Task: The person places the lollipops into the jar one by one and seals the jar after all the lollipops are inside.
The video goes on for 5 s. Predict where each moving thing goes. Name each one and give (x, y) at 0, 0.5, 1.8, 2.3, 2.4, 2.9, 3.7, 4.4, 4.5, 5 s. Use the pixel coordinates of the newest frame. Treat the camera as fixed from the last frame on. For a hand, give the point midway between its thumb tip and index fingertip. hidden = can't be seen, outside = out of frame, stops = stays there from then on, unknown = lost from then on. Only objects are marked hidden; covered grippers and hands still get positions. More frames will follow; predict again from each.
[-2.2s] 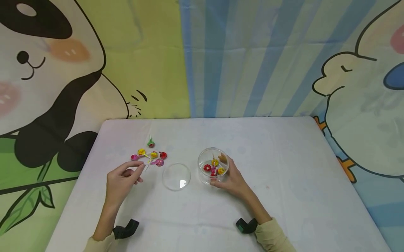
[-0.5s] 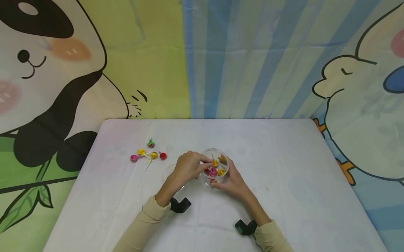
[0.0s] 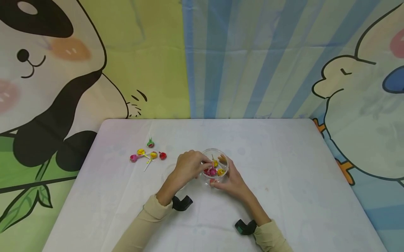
yellow lollipop: (153, 155) (153, 155) (154, 157) (155, 158) (160, 157) (189, 150) (210, 167) (218, 166) stops
left hand: (210, 166) (201, 164) (141, 169) (142, 171) (145, 170) (171, 161) (199, 160) (209, 162) stops

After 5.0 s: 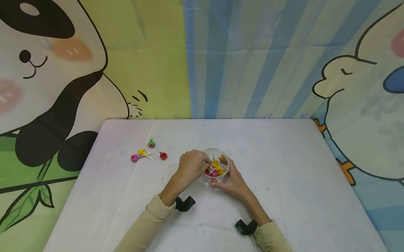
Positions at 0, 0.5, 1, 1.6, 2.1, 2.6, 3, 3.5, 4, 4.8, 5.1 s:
pink lollipop: (134, 158) (134, 158) (134, 158) (134, 158) hidden hidden hidden (130, 165) (125, 168) (154, 160) (190, 154)
left hand: (210, 165) (209, 166) (197, 169) (152, 178) (149, 153) (150, 152) (147, 151) (129, 153) (107, 176) (133, 166) (169, 156)

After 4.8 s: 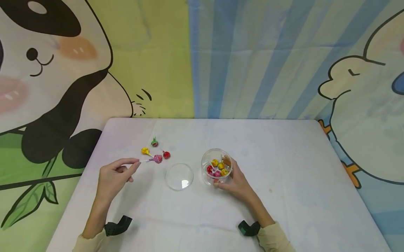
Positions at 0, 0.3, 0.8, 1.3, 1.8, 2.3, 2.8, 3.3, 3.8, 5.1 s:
pink lollipop: (157, 159) (194, 153) (215, 162) (218, 167) (218, 169) (217, 169) (217, 168) (217, 168) (217, 168) hidden
red lollipop: (167, 155) (167, 155) (167, 155) (167, 155) (167, 155) (167, 155) (167, 155) (167, 155) (166, 156) (214, 164)
left hand: (136, 164) (173, 155) (208, 159) (215, 164) (216, 163) (216, 162) (203, 158) (157, 146) (151, 157) (201, 161)

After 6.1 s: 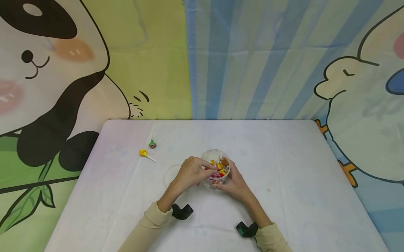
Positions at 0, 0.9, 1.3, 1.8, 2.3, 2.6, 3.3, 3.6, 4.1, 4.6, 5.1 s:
yellow lollipop: (143, 153) (143, 153) (143, 153) (143, 153) (142, 152) (145, 155) (154, 162) (160, 160) (161, 161) (181, 153) (207, 168)
left hand: (215, 172) (206, 169) (173, 172) (149, 162) (153, 162) (154, 162) (152, 156) (144, 163) (147, 163) (165, 153) (200, 163)

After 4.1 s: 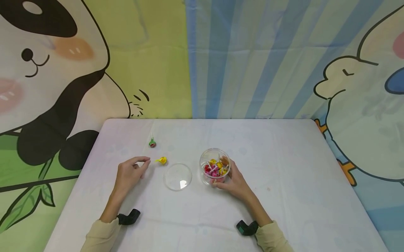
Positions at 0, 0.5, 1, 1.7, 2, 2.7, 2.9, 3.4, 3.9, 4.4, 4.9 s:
yellow lollipop: (162, 160) (182, 152) (209, 166) hidden hidden hidden hidden hidden hidden hidden hidden
left hand: (147, 162) (165, 152) (201, 162) (213, 173) (215, 172) (179, 169) (173, 167) (149, 137) (148, 134) (144, 140) (142, 147)

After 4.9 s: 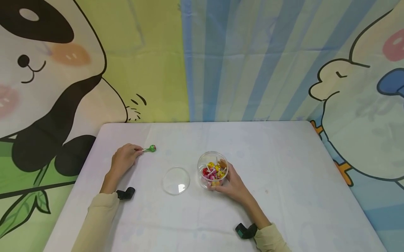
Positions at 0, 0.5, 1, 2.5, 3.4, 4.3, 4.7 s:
green lollipop: (152, 148) (162, 155) (184, 160) (203, 173) stops
left hand: (139, 151) (153, 149) (174, 154) (206, 171) (207, 168) (166, 183) (171, 181)

